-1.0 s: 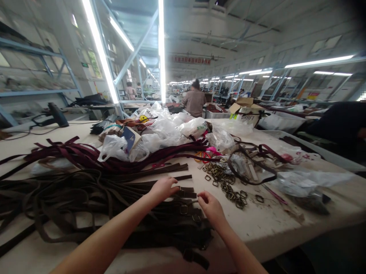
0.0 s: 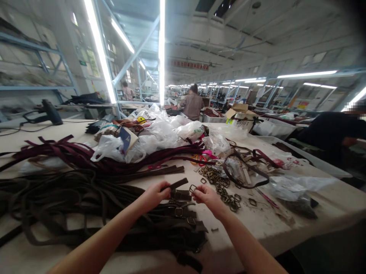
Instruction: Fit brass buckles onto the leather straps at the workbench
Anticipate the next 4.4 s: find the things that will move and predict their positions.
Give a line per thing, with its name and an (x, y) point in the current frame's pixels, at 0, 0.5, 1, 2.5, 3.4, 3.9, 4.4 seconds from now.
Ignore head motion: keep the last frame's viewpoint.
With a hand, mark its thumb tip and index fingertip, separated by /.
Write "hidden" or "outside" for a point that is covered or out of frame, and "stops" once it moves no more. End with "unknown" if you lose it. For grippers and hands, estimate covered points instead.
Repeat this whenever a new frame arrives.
dark olive leather strap: (179, 183) (168, 188) (170, 198) (163, 195) (169, 199) (167, 196) (167, 196)
brass buckle: (193, 189) (169, 197) (177, 196) (167, 195) (171, 197) (173, 193) (173, 193)
left hand: (171, 189)/(172, 193) (168, 195)/(166, 199) (163, 188)/(164, 195) (163, 192)/(164, 194) (173, 204)/(172, 194) (163, 190)/(161, 191) (152, 174)/(154, 172)
right hand: (195, 191)/(195, 193) (172, 200)/(172, 199) (179, 194)/(180, 197) (165, 196)/(169, 197) (173, 196)/(175, 195) (191, 190)/(190, 185) (181, 202)/(178, 197)

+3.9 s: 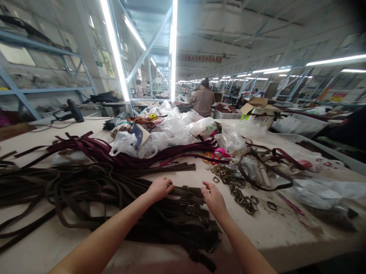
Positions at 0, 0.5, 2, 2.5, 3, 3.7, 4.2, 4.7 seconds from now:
dark olive leather strap: (178, 167) (178, 166) (193, 183) (188, 186) (185, 185) (188, 188) (186, 189) (190, 197)
brass buckle: hidden hidden (206, 192) (189, 192) (185, 192) (189, 195) (188, 198) (195, 197)
left hand: (175, 186)/(173, 186) (164, 169)/(165, 167) (188, 186)/(188, 189) (186, 190)/(185, 192) (184, 191)/(181, 198) (187, 194)/(187, 197) stops
right hand: (204, 187)/(203, 182) (193, 198)/(190, 193) (208, 190)/(210, 192) (190, 191)/(191, 192) (186, 196)/(186, 190) (187, 197)/(184, 190) (191, 198)/(188, 200) (199, 196)/(198, 198)

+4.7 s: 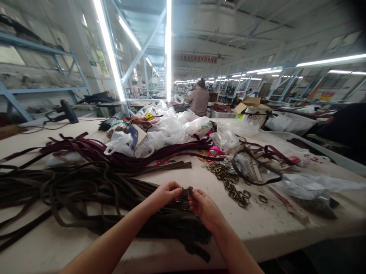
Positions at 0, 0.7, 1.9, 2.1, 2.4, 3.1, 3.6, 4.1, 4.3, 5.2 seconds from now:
dark olive leather strap: (185, 193) (178, 180) (180, 186) (180, 186) (180, 186) hidden hidden hidden hidden hidden
dark olive leather strap: hidden hidden (179, 165) (182, 169) (186, 171) (193, 186) (188, 176) (189, 180) (184, 176) (185, 187)
brass buckle: (189, 193) (177, 184) (183, 185) (183, 185) hidden hidden hidden hidden hidden hidden
brass buckle: hidden hidden hidden hidden (231, 190) (213, 193) (195, 182) (189, 185) (193, 181) (190, 186)
left hand: (182, 190)/(180, 193) (176, 180)/(176, 182) (171, 171)/(169, 168) (173, 171)/(170, 169) (176, 174)/(177, 171) (189, 187)/(187, 191) (186, 179)/(186, 184) (186, 184)/(187, 186) (182, 180)/(182, 180) (185, 184)/(181, 190)
right hand: (192, 191)/(192, 193) (177, 182)/(179, 185) (196, 188)/(193, 186) (209, 191)/(205, 189) (232, 191)/(230, 190) (217, 191)/(217, 193) (196, 182)/(198, 185) (192, 182)/(192, 183) (194, 181)/(196, 179) (191, 185)/(190, 184)

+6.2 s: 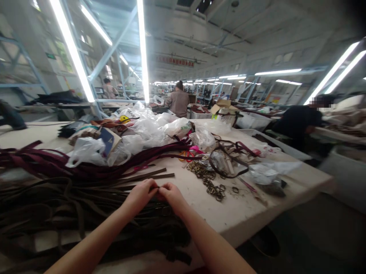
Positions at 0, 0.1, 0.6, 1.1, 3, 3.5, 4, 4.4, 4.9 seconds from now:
dark olive leather strap: (156, 190) (158, 189) (173, 187) (173, 187) hidden hidden hidden hidden hidden
dark olive leather strap: (162, 177) (162, 177) (162, 177) (165, 173) hidden hidden (173, 175) stops
black smartphone: hidden hidden hidden hidden (280, 177) (277, 169) (296, 163) (208, 164) (206, 167)
left hand: (158, 190)/(157, 189) (161, 192)/(161, 185) (170, 193)/(169, 183) (159, 178)/(156, 177) unknown

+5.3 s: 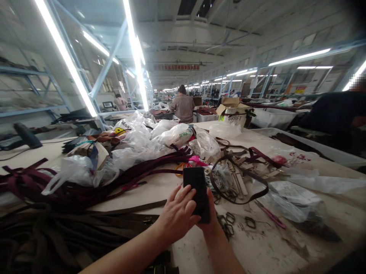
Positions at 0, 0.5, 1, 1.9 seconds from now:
left hand: (199, 217)/(195, 208) (190, 225)/(190, 217) (194, 239)/(193, 227) (196, 222)/(195, 212)

